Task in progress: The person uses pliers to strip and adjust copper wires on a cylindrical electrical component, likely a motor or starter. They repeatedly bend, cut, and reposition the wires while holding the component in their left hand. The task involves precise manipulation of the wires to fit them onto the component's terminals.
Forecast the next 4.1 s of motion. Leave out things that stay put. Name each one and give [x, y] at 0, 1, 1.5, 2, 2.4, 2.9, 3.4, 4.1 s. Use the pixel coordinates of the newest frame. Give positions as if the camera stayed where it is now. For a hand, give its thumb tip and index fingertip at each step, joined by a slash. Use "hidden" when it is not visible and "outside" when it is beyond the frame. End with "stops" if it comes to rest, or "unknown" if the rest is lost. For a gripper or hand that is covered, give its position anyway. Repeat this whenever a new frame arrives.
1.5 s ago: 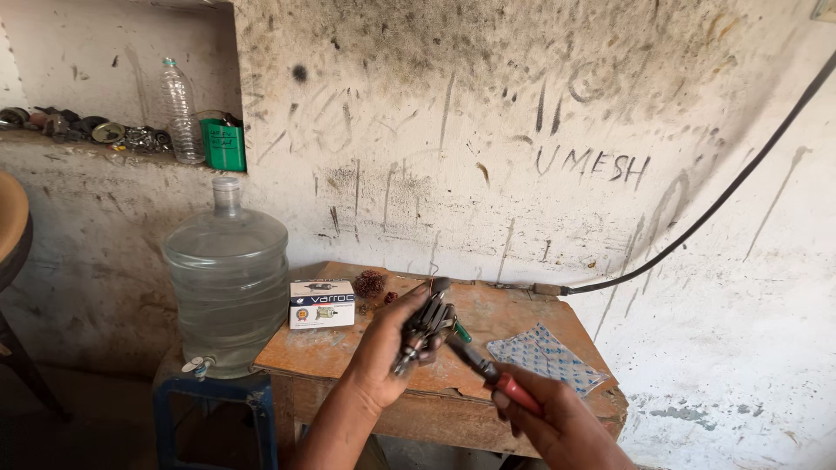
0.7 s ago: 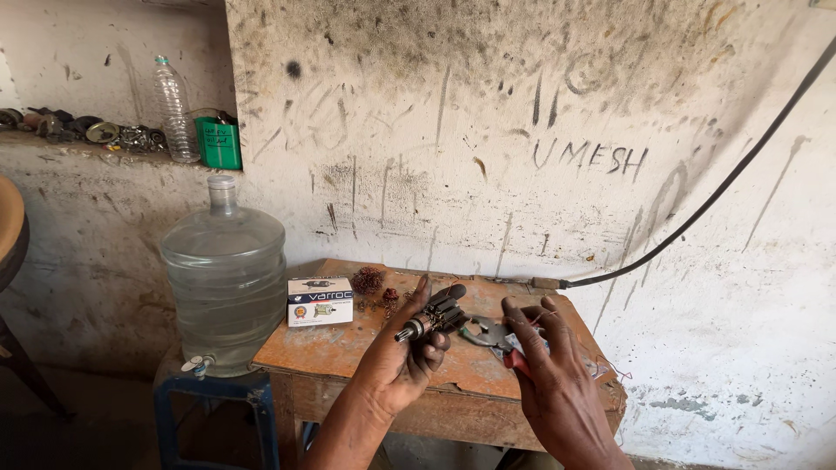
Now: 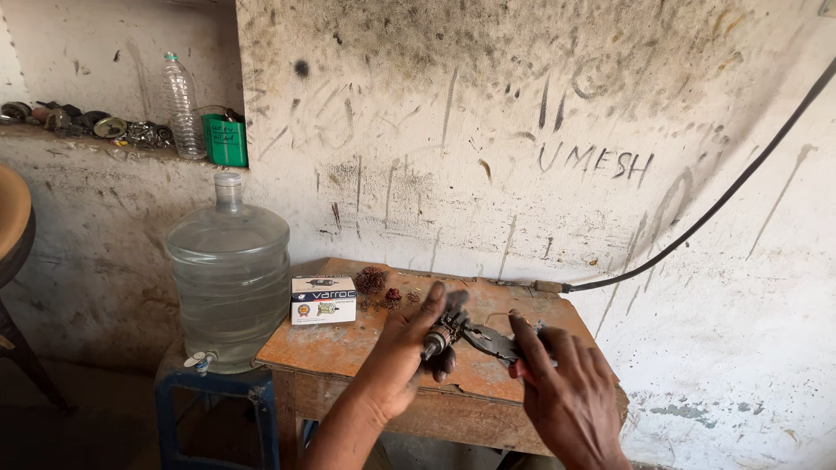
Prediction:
motor armature with copper windings: [443, 336] [441, 314] [451, 324] [449, 329] [451, 334] [446, 338] [445, 319] [445, 330]
red-handled pliers: [509, 352] [495, 354] [498, 352] [496, 358] [491, 360] [493, 375] [492, 362] [484, 375]
left hand: [434, 295]/[468, 305] [453, 329]/[462, 320] [439, 302]/[454, 340] [437, 297]/[464, 332] [437, 299]/[458, 334] [422, 310]/[465, 322] [443, 318]/[460, 315] [415, 299]/[444, 328]
right hand: [521, 358]/[520, 313] [498, 370]/[498, 324] [504, 367]/[500, 315] [501, 367]/[499, 318] [488, 375]/[490, 363] [488, 386]/[470, 393] [494, 370]/[494, 314] [479, 386]/[486, 354]

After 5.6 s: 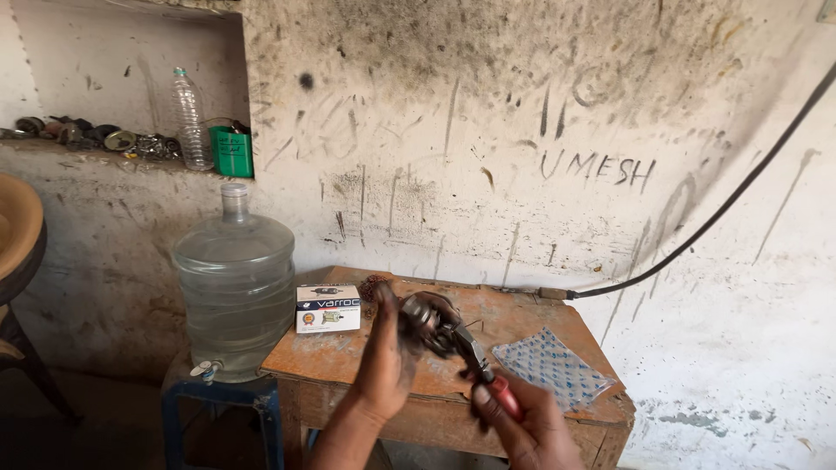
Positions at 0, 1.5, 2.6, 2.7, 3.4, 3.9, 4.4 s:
motor armature with copper windings: [430, 324] [444, 356] [452, 359] [457, 358] [462, 359] [412, 329] [429, 343]
red-handled pliers: [485, 373] [513, 367] [509, 372] [508, 366] [530, 353] [508, 355] [494, 358]
left hand: [384, 293]/[438, 315] [433, 339]/[464, 315] [440, 382]/[468, 305] [446, 378]/[467, 296] [445, 377]/[479, 317] [400, 292]/[423, 296] [412, 301]/[448, 315]
right hand: [485, 400]/[489, 375] [522, 382]/[532, 322] [496, 378]/[481, 401] [501, 372]/[483, 392] [525, 354]/[505, 374] [499, 364]/[486, 379] [498, 372]/[501, 335]

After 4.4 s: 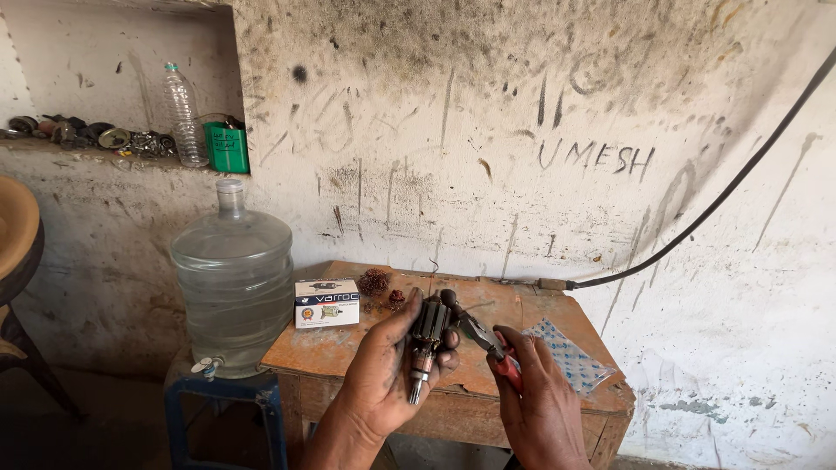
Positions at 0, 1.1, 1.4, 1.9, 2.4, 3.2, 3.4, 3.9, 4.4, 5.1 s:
motor armature with copper windings: [428, 336] [439, 349] [432, 347] [404, 333] [429, 324] [415, 330] [424, 337] [414, 332] [408, 328] [449, 353]
red-handled pliers: [495, 350] [511, 352] [503, 358] [472, 375] [496, 356] [516, 347] [518, 347] [512, 344] [493, 351] [501, 347]
left hand: [411, 294]/[447, 307] [427, 302]/[465, 317] [423, 295]/[453, 319] [394, 285]/[397, 293] [410, 297]/[434, 288] [428, 303]/[438, 303] [428, 302]/[448, 304] [413, 293]/[422, 302] [398, 286]/[412, 301] [441, 310]/[455, 322]
right hand: [499, 365]/[502, 327] [513, 366]/[522, 309] [509, 361]/[521, 342] [476, 384]/[486, 364] [486, 365]/[485, 381] [512, 352]/[503, 387] [514, 349]/[498, 382] [505, 357]/[494, 347] [486, 365]/[491, 329] [501, 363]/[516, 323]

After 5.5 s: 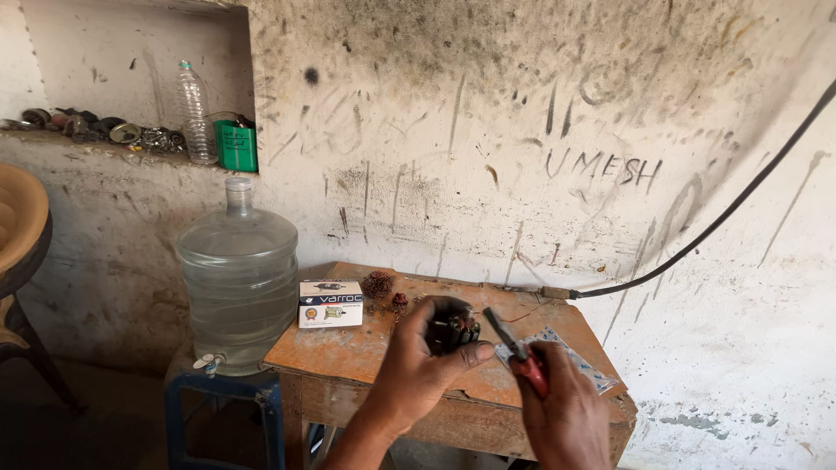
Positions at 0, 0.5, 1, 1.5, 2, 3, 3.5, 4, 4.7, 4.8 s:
motor armature with copper windings: [453, 333] [473, 356] [457, 344] [447, 339] [443, 342] [405, 361] [296, 376] [172, 393] [510, 358] [519, 358]
red-handled pliers: [519, 355] [553, 369] [544, 372] [525, 383] [534, 382] [485, 361] [105, 440] [263, 388] [558, 382] [556, 378]
left hand: [493, 352]/[472, 326] [464, 350]/[489, 321] [465, 308]/[473, 319] [450, 298]/[460, 315] [438, 293]/[461, 318] [393, 312]/[421, 343] [207, 409]/[184, 430] [322, 368]/[295, 371] [501, 389]/[497, 294] [526, 390]/[477, 284]
right hand: [518, 365]/[529, 355] [548, 384]/[549, 377] [545, 389]/[553, 365] [529, 405]/[538, 396] [540, 398]/[543, 393] [498, 387]/[503, 348] [243, 417]/[233, 369] [312, 392]/[315, 355] [555, 393]/[570, 383] [556, 398]/[564, 382]

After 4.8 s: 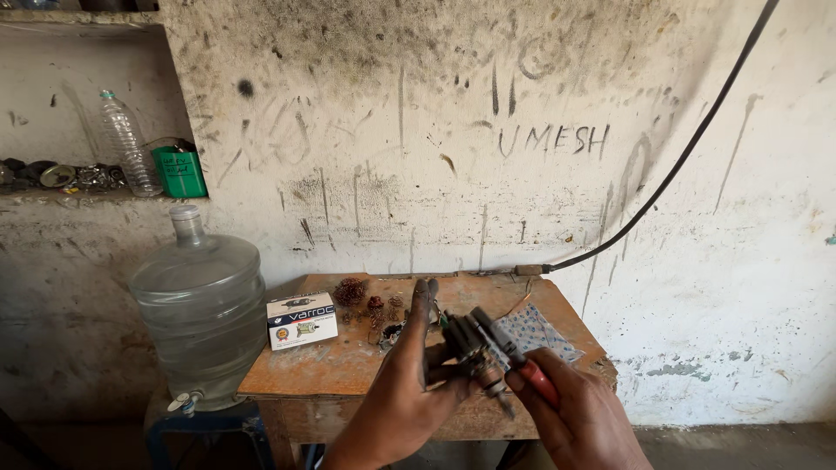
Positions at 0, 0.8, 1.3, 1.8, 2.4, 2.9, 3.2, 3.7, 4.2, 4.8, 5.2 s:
motor armature with copper windings: [470, 350] [450, 323] [416, 321] [325, 290] [400, 311] [438, 342] [449, 350] [451, 350] [442, 349] [447, 370] [428, 337]
red-handled pliers: [516, 362] [504, 363] [494, 373] [538, 400] [547, 352] [522, 372] [518, 378] [510, 385] [486, 391] [493, 413] [497, 367]
left hand: [479, 382]/[420, 281] [442, 332]/[459, 316] [394, 325]/[426, 312] [333, 299]/[333, 283] [371, 302]/[410, 313] [409, 329]/[450, 326] [419, 332]/[468, 331] [419, 325]/[447, 362] [416, 312]/[439, 361] [431, 327]/[445, 377] [414, 306]/[429, 338]
right hand: [517, 382]/[525, 364] [500, 381]/[508, 365] [498, 401]/[491, 373] [557, 424]/[538, 380] [541, 371]/[533, 337] [534, 377]/[521, 324] [528, 389]/[519, 337] [496, 400]/[497, 353] [475, 403]/[465, 410] [492, 408]/[477, 419] [491, 390]/[488, 379]

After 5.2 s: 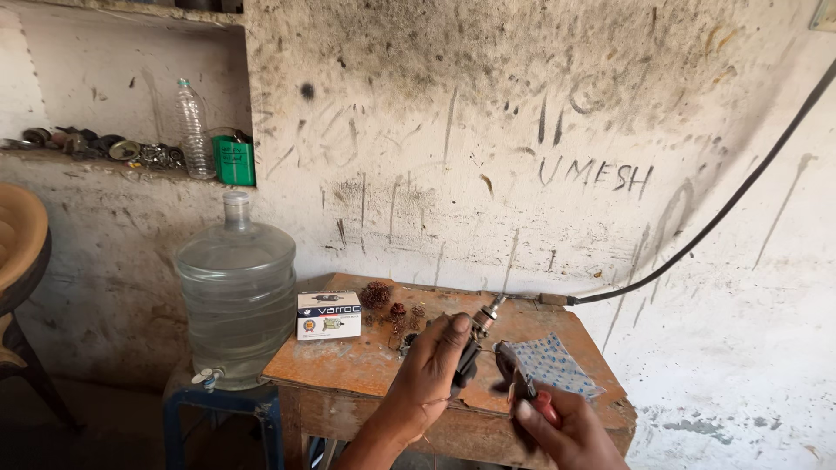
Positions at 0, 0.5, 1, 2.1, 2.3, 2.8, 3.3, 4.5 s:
motor armature with copper windings: [470, 346] [482, 360] [488, 362] [483, 362] [485, 364] [483, 357] stops
red-handled pliers: [525, 388] [537, 391] [554, 388] [527, 393] [530, 394] [545, 385] [559, 403] [508, 400]
left hand: [462, 315]/[469, 347] [455, 327]/[482, 366] [461, 334]/[499, 349] [462, 319]/[476, 364] [468, 325]/[475, 380] [465, 330]/[491, 344] [443, 366]/[483, 349] [466, 329]/[481, 370]
right hand: [518, 409]/[514, 398] [536, 396]/[544, 334] [555, 400]/[562, 339] [513, 401]/[510, 417] [525, 404]/[522, 418] [545, 391]/[558, 338] [568, 407]/[590, 348] [487, 406]/[507, 407]

